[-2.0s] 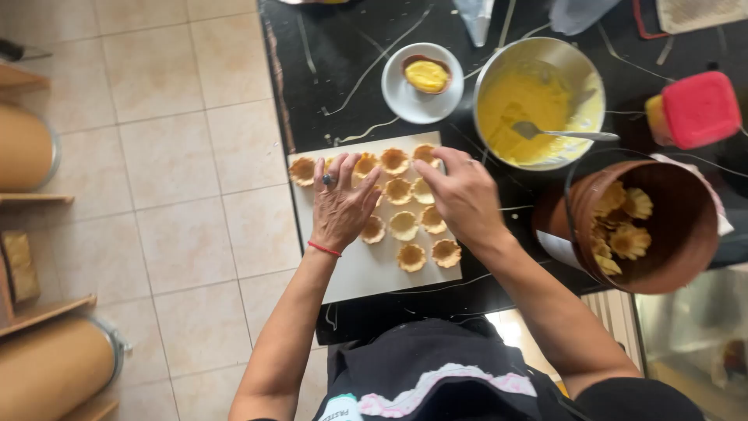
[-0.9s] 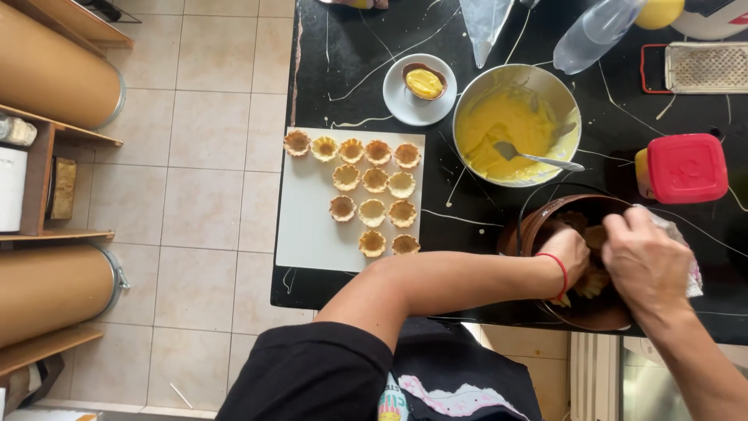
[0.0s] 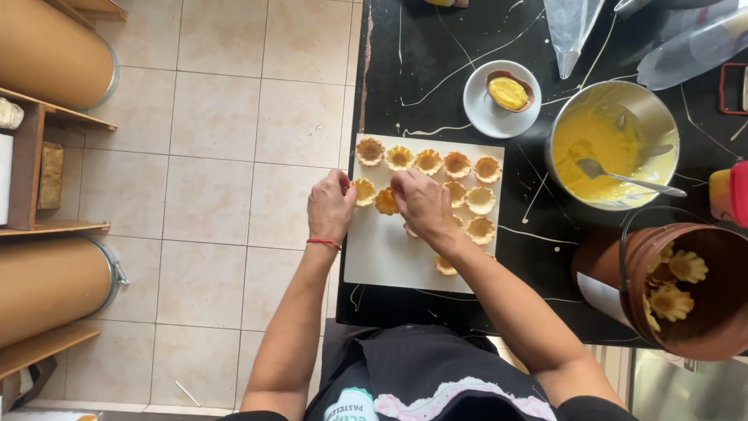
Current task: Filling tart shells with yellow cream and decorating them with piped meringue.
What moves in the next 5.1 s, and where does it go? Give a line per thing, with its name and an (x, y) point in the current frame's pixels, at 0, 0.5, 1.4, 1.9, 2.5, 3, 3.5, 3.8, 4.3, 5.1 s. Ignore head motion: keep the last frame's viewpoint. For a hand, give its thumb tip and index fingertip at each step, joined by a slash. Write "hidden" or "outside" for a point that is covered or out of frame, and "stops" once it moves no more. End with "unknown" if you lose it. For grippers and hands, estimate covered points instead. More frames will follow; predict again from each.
fluted tart shell: hidden hidden hidden hidden hidden (713, 278) (345, 215) (352, 210) (355, 213) (362, 216)
fluted tart shell: hidden hidden hidden hidden outside (681, 341) (373, 215) (382, 213) (392, 220) (392, 220)
left hand: (350, 189)/(347, 188) (368, 192)/(365, 180) (659, 309)/(666, 311) (640, 288)/(637, 275) (650, 279)/(640, 276) (707, 254)/(736, 259) (337, 214)/(333, 209) (343, 207)/(340, 204) (426, 219)/(429, 205) (641, 250)/(632, 254)
right hand: (394, 193)/(398, 191) (425, 179)/(424, 175) (703, 263)/(696, 265) (697, 285)/(687, 271) outside (695, 365)/(705, 352) (379, 226)/(381, 232) (385, 225)/(386, 230) (684, 251)/(679, 243) outside

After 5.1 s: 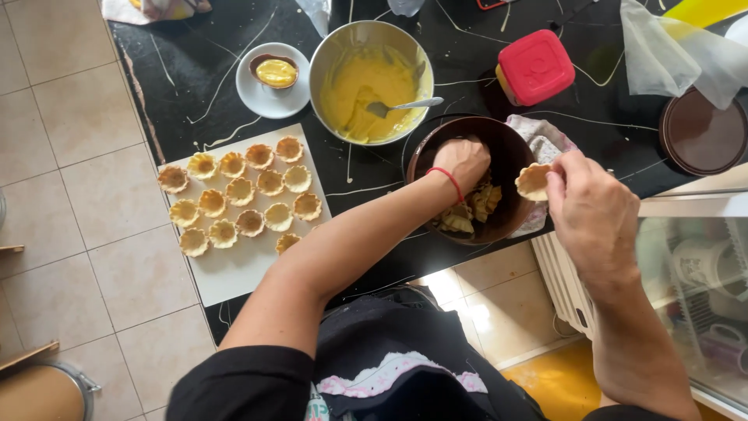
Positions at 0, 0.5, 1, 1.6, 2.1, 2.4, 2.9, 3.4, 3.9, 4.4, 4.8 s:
metal spoon: (401, 106) (401, 106) (401, 106) (401, 106) (401, 106) (401, 106) (401, 106) (401, 106) (401, 106) (388, 100) (390, 119)
brown plastic bucket: (471, 180) (471, 180) (471, 180) (471, 180) (471, 180) (471, 180) (471, 180) (496, 172) (560, 144) stops
fluted tart shell: hidden hidden (226, 246) (256, 258) (242, 263) stops
fluted tart shell: (534, 181) (532, 186) (291, 258) (269, 253) stops
fluted tart shell: hidden hidden hidden hidden hidden hidden (270, 278) (205, 276) stops
left hand: (475, 160)/(475, 167) (514, 173)/(514, 175) (186, 249)/(182, 242) (180, 284)/(177, 281) (208, 248)/(206, 246) (251, 256)/(251, 254) (264, 279)/(259, 267) (194, 276)/(192, 273) (176, 267)/(190, 258) (194, 235)/(203, 227) (329, 178)/(329, 136)
right hand: (548, 175)/(558, 174) (550, 176)/(549, 170) (278, 249)/(281, 243) (363, 171)/(364, 173) (480, 148)/(476, 145) (487, 150)/(489, 154) (277, 272)/(279, 261) (387, 208)/(388, 197) (430, 116)/(434, 111) (381, 101)/(379, 95) (393, 115)/(389, 115)

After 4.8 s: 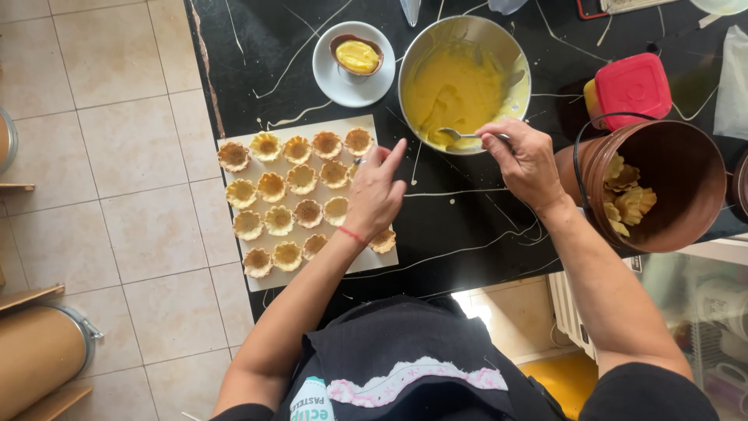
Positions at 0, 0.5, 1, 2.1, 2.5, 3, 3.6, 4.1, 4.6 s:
metal spoon: (473, 136) (429, 196) (400, 208) (452, 140) (477, 147) (389, 177) (429, 166) (453, 128) (465, 131)
left hand: (394, 185)/(403, 143) (386, 249)/(386, 212) (371, 233)/(374, 204) (380, 215)/(364, 179) (381, 207)/(362, 172) (398, 217)/(377, 174) (395, 205)/(370, 172) (389, 198)/(371, 167) (367, 193)/(367, 161)
right hand: (483, 136)/(477, 134) (451, 188)/(444, 190) (409, 202)/(405, 208) (455, 147)/(449, 142) (508, 147)/(495, 146) (394, 176)/(395, 175) (438, 171)/(439, 167) (463, 131)/(459, 124) (498, 129)/(485, 128)

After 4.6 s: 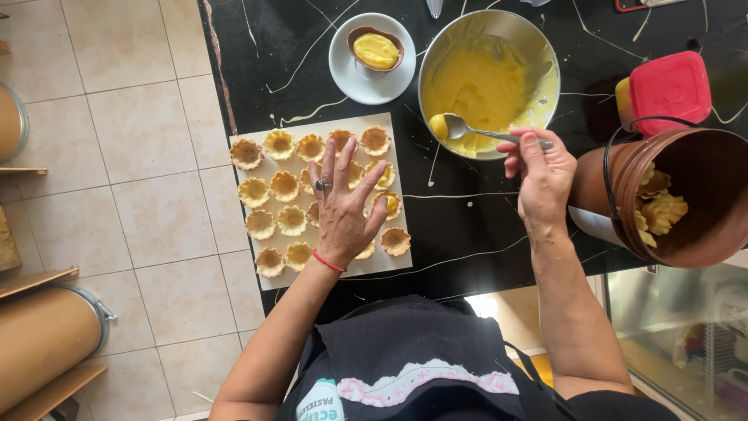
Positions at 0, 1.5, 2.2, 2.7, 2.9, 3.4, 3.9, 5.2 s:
metal spoon: (491, 134) (493, 139) (399, 132) (365, 135) (403, 131) (500, 132) (521, 137) (477, 130)
left hand: (385, 197)/(386, 164) (409, 178)/(383, 129) (381, 195)/(354, 139) (371, 177)/(345, 141) (371, 174)/(344, 140) (404, 175)/(382, 131) (359, 170)/(360, 136) (378, 202)/(354, 166)
right hand: (527, 133)/(514, 132) (494, 145)/(489, 140) (423, 121)/(420, 124) (373, 129)/(374, 131) (423, 130)/(421, 127) (507, 142)/(503, 136) (562, 128)/(549, 132) (496, 140)/(492, 135)

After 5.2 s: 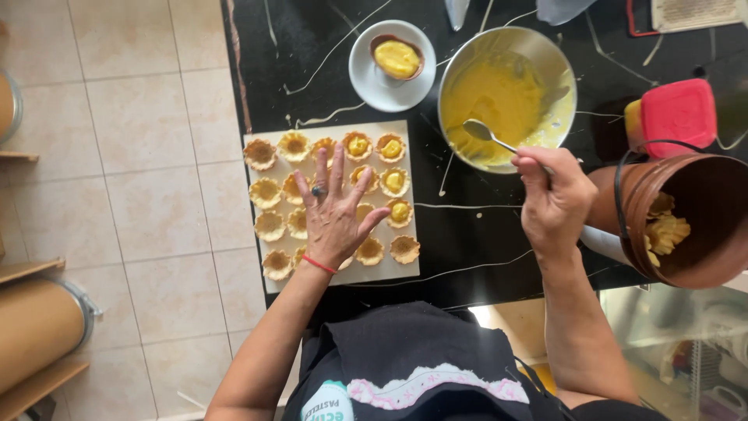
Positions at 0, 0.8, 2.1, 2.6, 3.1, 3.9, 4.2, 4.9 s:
metal spoon: (503, 144) (512, 161) (522, 157) (528, 162) (375, 211) (429, 201) (508, 151) (533, 155)
left hand: (394, 209)/(370, 171) (395, 217)/(375, 167) (398, 255)/(371, 215) (366, 261)/(342, 216) (371, 273)/(344, 221) (361, 254)/(337, 214) (355, 251)/(333, 212) (376, 247)/(343, 194)
right hand: (522, 155)/(516, 150) (559, 163)/(547, 161) (540, 168)/(535, 163) (560, 155)/(549, 155) (397, 203)/(394, 203) (456, 209)/(456, 202) (527, 167)/(523, 159) (571, 151)/(557, 152)

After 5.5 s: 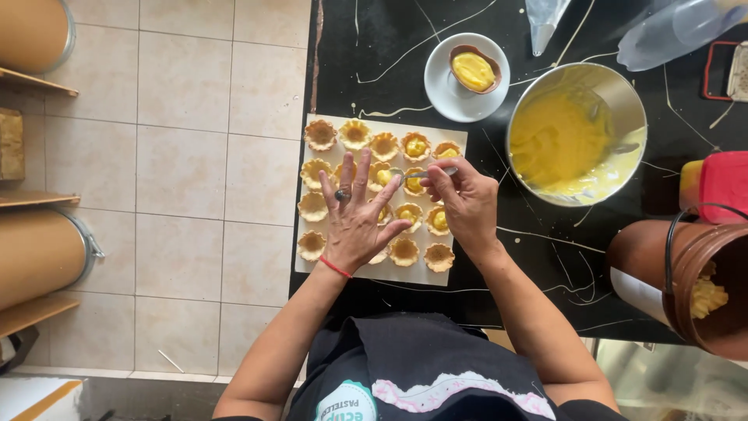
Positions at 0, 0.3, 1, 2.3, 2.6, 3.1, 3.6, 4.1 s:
metal spoon: (416, 174) (422, 179) (589, 178) (423, 146) (420, 142) (576, 164) (610, 183) (598, 196)
left hand: (416, 225)/(400, 178) (408, 212)/(388, 174) (414, 211)/(394, 165) (423, 197)/(406, 154) (409, 175)/(388, 143) (408, 171)/(386, 141) (432, 184)/(419, 146) (539, 203)/(551, 165)
right hand: (431, 168)/(429, 167) (437, 179)/(435, 177) (602, 194)/(595, 188) (440, 142)/(437, 140) (435, 142)/(433, 142) (598, 186)/(591, 178) (615, 201)/(610, 194) (632, 201)/(617, 199)

